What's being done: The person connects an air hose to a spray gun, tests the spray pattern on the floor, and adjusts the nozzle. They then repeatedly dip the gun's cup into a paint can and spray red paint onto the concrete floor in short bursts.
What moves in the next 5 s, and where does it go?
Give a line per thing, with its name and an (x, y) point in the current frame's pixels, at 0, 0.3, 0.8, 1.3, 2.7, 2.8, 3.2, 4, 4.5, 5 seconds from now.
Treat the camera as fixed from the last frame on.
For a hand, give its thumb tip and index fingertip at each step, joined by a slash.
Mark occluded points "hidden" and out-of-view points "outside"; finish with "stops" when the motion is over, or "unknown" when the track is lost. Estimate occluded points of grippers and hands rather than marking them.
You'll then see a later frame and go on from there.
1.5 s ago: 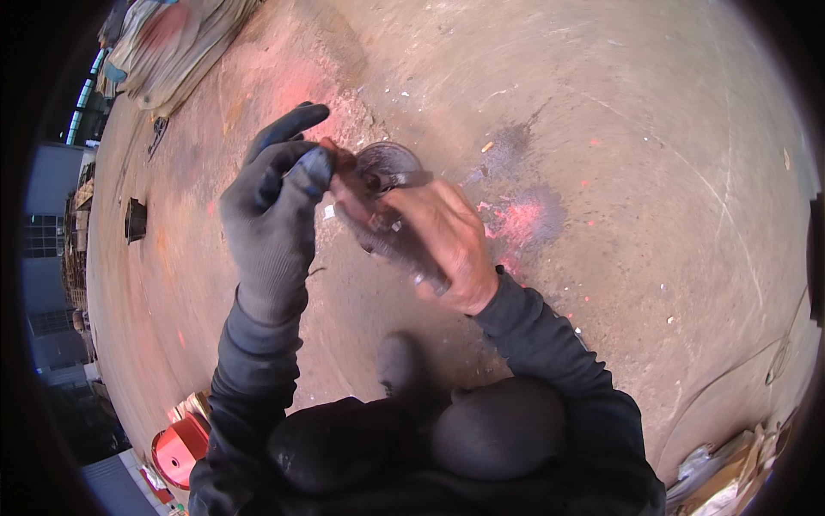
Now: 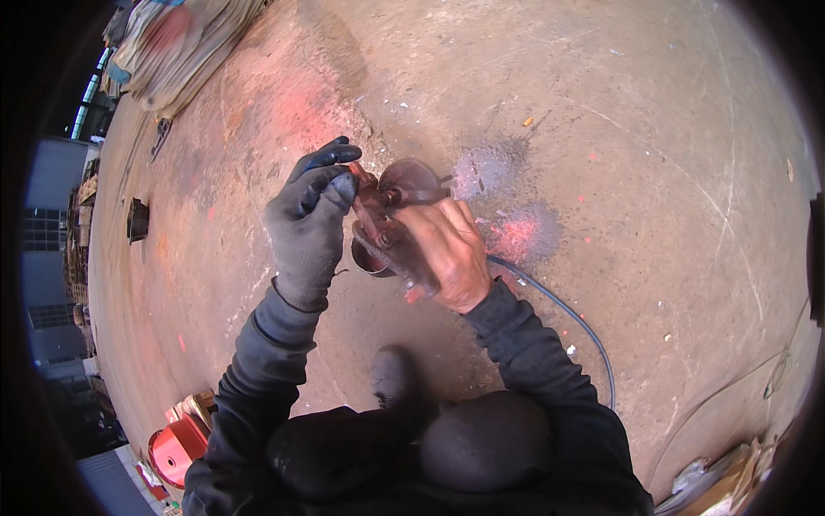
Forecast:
paint-stained spray gun: (389, 226) (386, 226) (397, 224) (388, 232) (383, 230) (385, 231) (390, 216) (399, 219) (422, 210) (425, 202)
metal paint cup: (370, 257) (370, 257) (370, 257) (370, 257) (370, 256) (369, 256) (375, 248) (381, 245) (380, 247) (390, 245)
blue air hose: (570, 312) (566, 311) (564, 320) (560, 316) (436, 318) (439, 318) (443, 317) hidden hidden hidden
left hand: (347, 178)/(355, 173) (344, 182)/(352, 177) (355, 181)/(361, 176) (350, 187)/(355, 181) (404, 280)/(363, 230) (406, 274)/(366, 227) (418, 265)/(377, 222) (425, 265)/(383, 220) (422, 259)/(387, 219) (428, 251)/(392, 211)
right hand: (409, 253)/(405, 213) (413, 255)/(408, 218) (415, 266)/(412, 220) (405, 262)/(404, 223) (382, 258)/(389, 228) (386, 261)/(391, 233) (392, 247)/(402, 219) (404, 249)/(406, 226) (425, 242)/(435, 225) (430, 231)/(433, 201)

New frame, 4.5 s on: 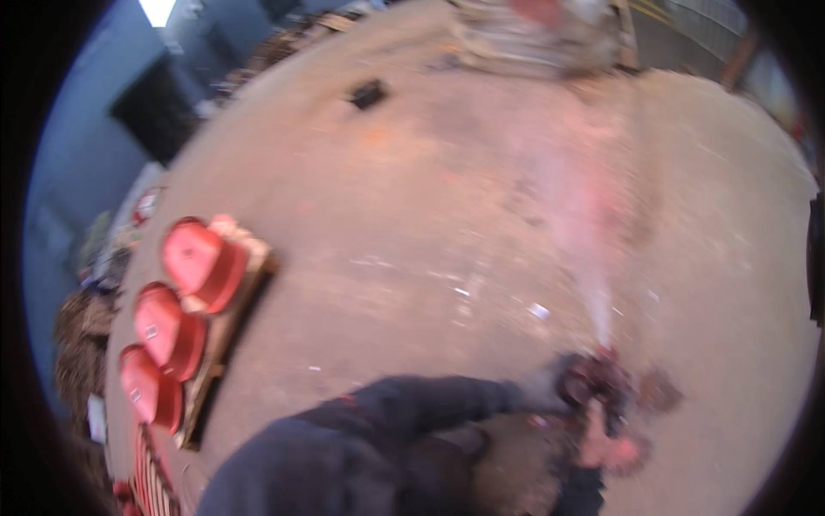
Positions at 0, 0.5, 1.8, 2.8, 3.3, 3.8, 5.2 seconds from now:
paint-stained spray gun: (611, 384) (616, 381) (710, 465) hidden hidden (660, 495) (638, 479)
metal paint cup: (575, 383) (581, 386) (549, 357) (693, 396) (601, 408) (564, 396) (559, 385)
blue air hose: hidden hidden (564, 495) outside hidden outside outside
left hand: (574, 409)/(581, 359) (580, 407)/(588, 357) (550, 364)/(557, 333) (695, 369)/(707, 373) (577, 448)/(601, 365) (547, 429)/(565, 362) (543, 415)/(547, 354)
right hand: (593, 405)/(604, 399) (601, 402)/(617, 383) (703, 491)/(706, 467) unknown

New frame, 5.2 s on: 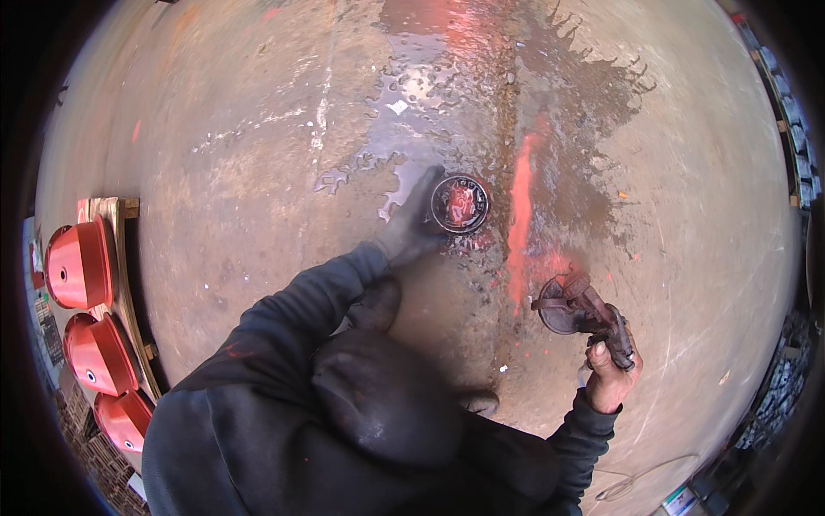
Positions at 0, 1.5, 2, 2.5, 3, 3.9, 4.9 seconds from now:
paint-stained spray gun: (589, 313) (500, 336) (475, 357) (456, 361) (453, 368) (422, 266) (277, 211)
metal paint cup: (459, 204) (458, 203) (458, 203) (458, 203) (458, 203) (458, 203) (478, 187)
blue air hose: (583, 374) (603, 445) (602, 454) (596, 439) (594, 435) (623, 419) hidden
left hand: (452, 242)/(434, 169) (487, 353)/(503, 343) (453, 366)/(482, 354) (436, 368)/(469, 355) (442, 378)/(470, 369) (397, 297)/(422, 256) (269, 246)/(264, 219)
right hand: (594, 344)/(603, 320) (534, 387)/(545, 371) (521, 397)/(532, 376) (498, 409)/(511, 382) (487, 405)/(496, 387) (521, 314)/(569, 272) (465, 227)/(516, 160)

